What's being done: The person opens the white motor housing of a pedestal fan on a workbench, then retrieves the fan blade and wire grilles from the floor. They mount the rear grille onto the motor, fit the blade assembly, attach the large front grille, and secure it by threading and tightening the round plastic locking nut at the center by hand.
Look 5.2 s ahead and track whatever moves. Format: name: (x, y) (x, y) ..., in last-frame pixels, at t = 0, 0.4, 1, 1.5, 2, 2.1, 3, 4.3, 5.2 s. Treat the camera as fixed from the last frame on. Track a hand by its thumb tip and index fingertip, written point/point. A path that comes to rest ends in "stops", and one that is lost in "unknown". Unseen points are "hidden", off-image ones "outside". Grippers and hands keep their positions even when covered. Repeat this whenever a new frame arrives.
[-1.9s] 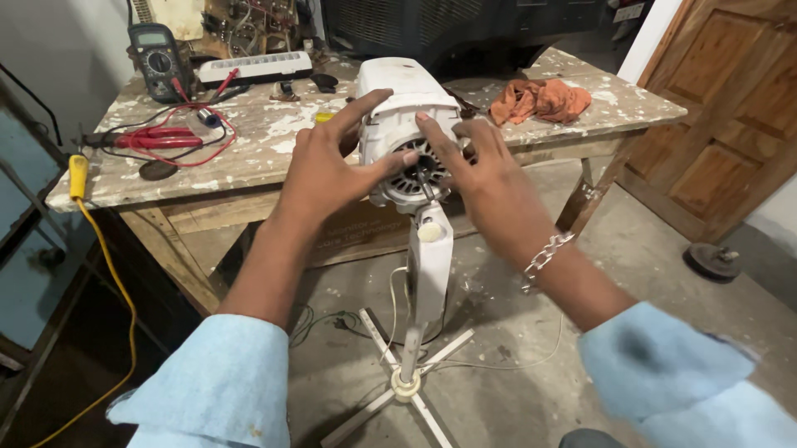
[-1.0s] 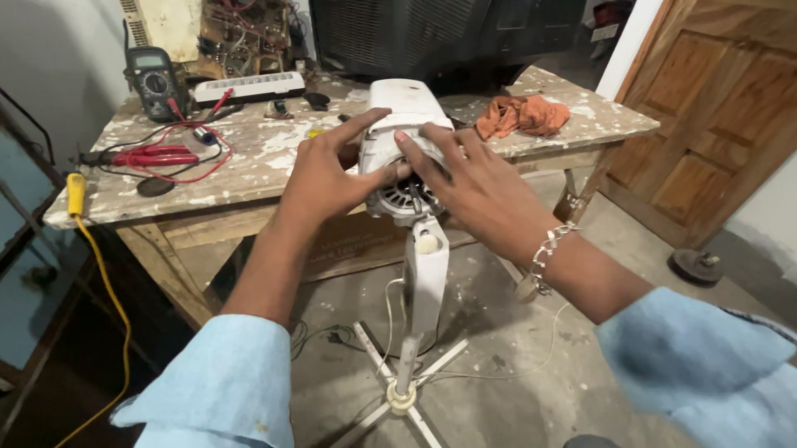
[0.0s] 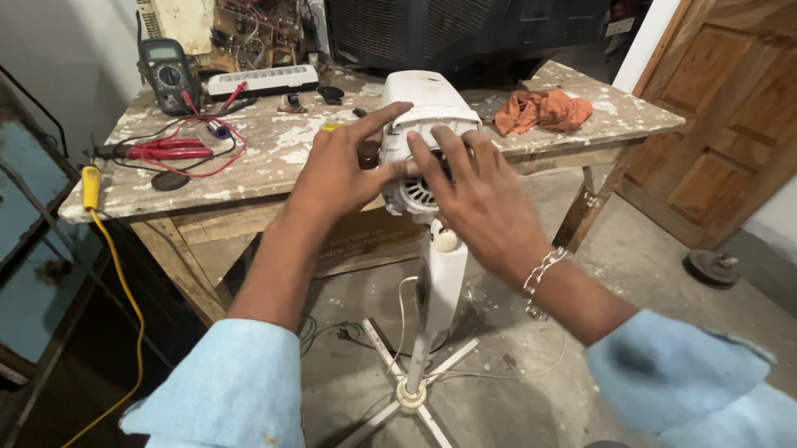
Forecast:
round white plastic locking nut: (423, 178) (423, 174) (430, 172) (429, 170) (438, 171) (439, 171) (441, 164) stops
left hand: (418, 177)/(407, 103) (400, 211)/(400, 102) (390, 216)/(389, 73) (401, 205)/(399, 103) (418, 206)/(412, 105) (420, 210)/(413, 104) (398, 221)/(405, 107) (403, 223)/(413, 111) (407, 224)/(411, 108)
right hand: (454, 198)/(418, 133) (434, 213)/(419, 129) (422, 213)/(441, 124) (416, 210)/(445, 132) (404, 204)/(484, 122) (412, 216)/(432, 122) (404, 183)/(482, 151) (417, 206)/(466, 135) (422, 152)/(458, 164)

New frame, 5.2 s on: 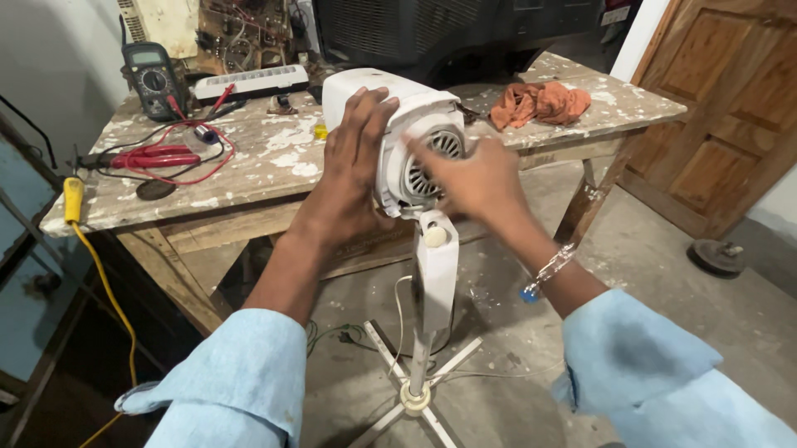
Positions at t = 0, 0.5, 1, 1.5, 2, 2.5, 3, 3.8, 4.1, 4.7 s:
right hand: (408, 148)/(449, 160) (427, 221)/(407, 133) (390, 184)/(449, 130) (419, 206)/(413, 119) (398, 205)/(431, 117) (406, 214)/(428, 114) (390, 189)/(468, 123) (424, 205)/(446, 114) (415, 210)/(450, 117) (409, 201)/(454, 123)

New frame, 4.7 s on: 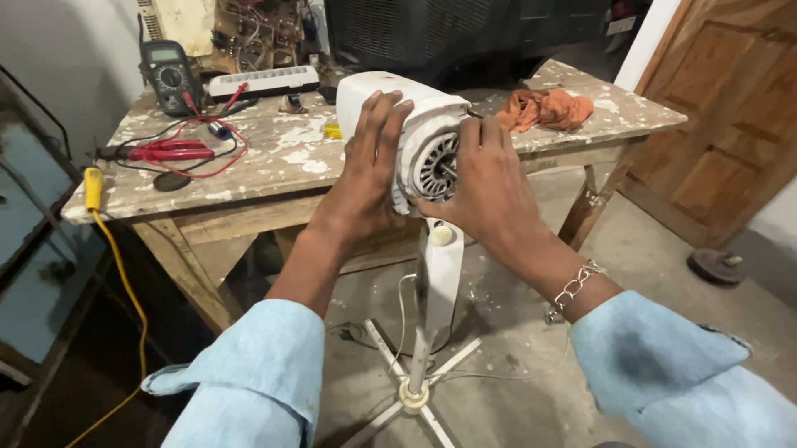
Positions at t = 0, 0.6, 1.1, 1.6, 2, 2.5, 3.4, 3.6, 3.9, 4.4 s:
white pedestal fan motor housing: (406, 119) (403, 120) (408, 123) (410, 122) (407, 121) (386, 125) stops
left hand: (413, 221)/(413, 103) (428, 190)/(399, 98) (416, 185)/(393, 96) (407, 187)/(387, 96) (410, 187)/(389, 105) (540, 202)/(553, 157) outside outside outside outside
right hand: (421, 201)/(467, 127) (454, 189)/(466, 143) (436, 195)/(455, 193) (451, 207)/(440, 177) (446, 163)/(450, 193) (546, 166)/(536, 169) outside outside outside outside

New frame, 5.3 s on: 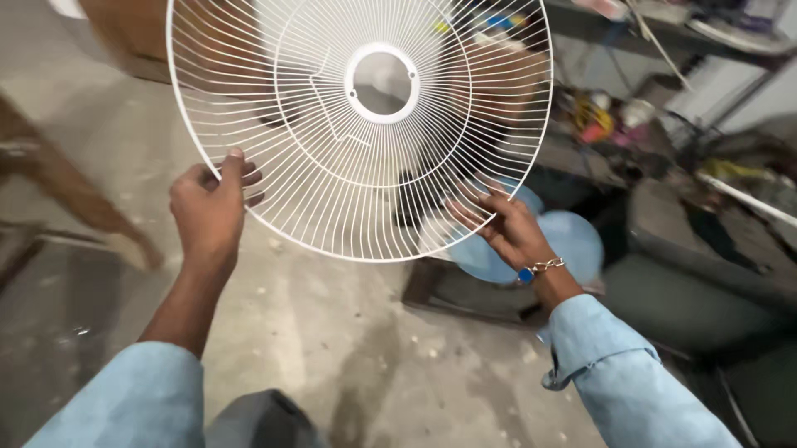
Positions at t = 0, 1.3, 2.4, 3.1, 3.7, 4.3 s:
white wire rear fan grille: (381, 82) outside outside outside outside outside
right hand: (483, 195)/(473, 178) outside outside outside outside outside

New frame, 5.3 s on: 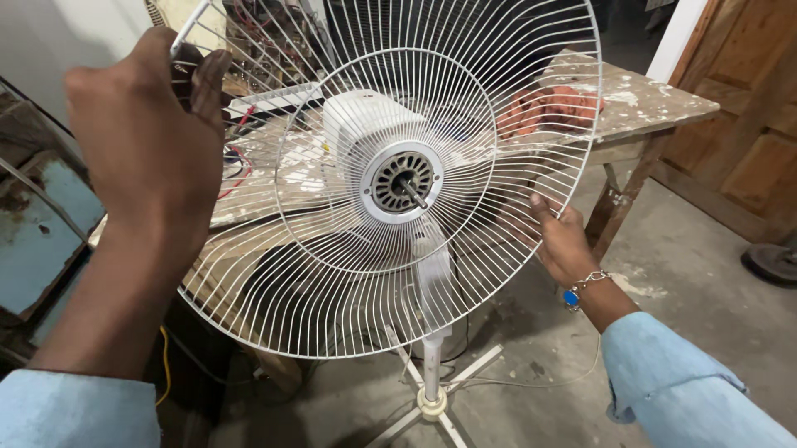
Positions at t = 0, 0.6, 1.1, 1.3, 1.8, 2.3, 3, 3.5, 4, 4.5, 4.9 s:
white wire rear fan grille: (401, 182) (396, 182) (395, 177) (396, 178) (404, 184) (407, 184) (418, 198) (420, 202) (417, 196) (416, 225) (380, 260)
left hand: (215, 59)/(176, 72) (406, 208)/(354, 73) (425, 190)/(361, 116) (426, 197)/(370, 121) (402, 232)/(400, 173) (420, 242)/(378, 136) (407, 251)/(396, 171) (407, 258)/(386, 181) (406, 248)/(373, 186) (403, 251)/(384, 206) (386, 225)/(383, 245)
right hand: (534, 198)/(523, 195) (526, 197)/(528, 194) (527, 196)/(529, 192) (526, 195)/(529, 190) (526, 211)/(531, 207) (539, 200)/(543, 195) (562, 188)/(565, 181) (574, 183)/(574, 177) (601, 148)/(606, 145) (585, 140)/(585, 132) (450, 167)/(439, 145)

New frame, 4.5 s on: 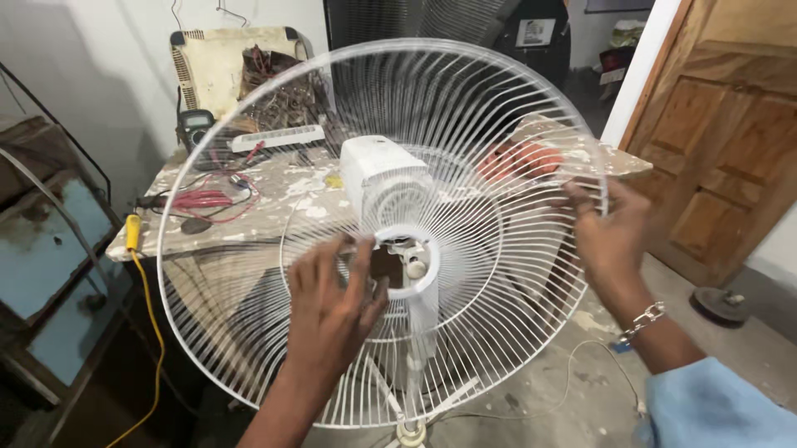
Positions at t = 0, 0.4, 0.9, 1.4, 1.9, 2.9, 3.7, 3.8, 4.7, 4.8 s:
round white plastic locking nut: (403, 209) (403, 209) (404, 177) (410, 156) (407, 224) (407, 216) (409, 213) (412, 213) (400, 213) (397, 212)
white wire rear fan grille: (398, 261) (359, 298) (305, 285) (338, 246) (343, 268) (357, 254) (359, 253) (357, 255) (332, 265) (331, 265)
left hand: (384, 289)/(366, 240) (366, 261)/(361, 282) (315, 246)/(304, 262) (337, 207)/(334, 222) (351, 230)/(342, 245) (351, 201)/(351, 194) (341, 186)/(368, 196) (335, 192)/(366, 201) (309, 203)/(333, 217) (306, 203)/(331, 215)
right hand: (568, 183)/(567, 175) (436, 202)/(425, 179) (401, 176)/(429, 156) (389, 179)/(438, 153) (405, 225)/(429, 200) (391, 223)/(422, 191) (396, 230)/(421, 184) (391, 219)/(436, 182) (397, 208)/(420, 183) (390, 220)/(390, 190)

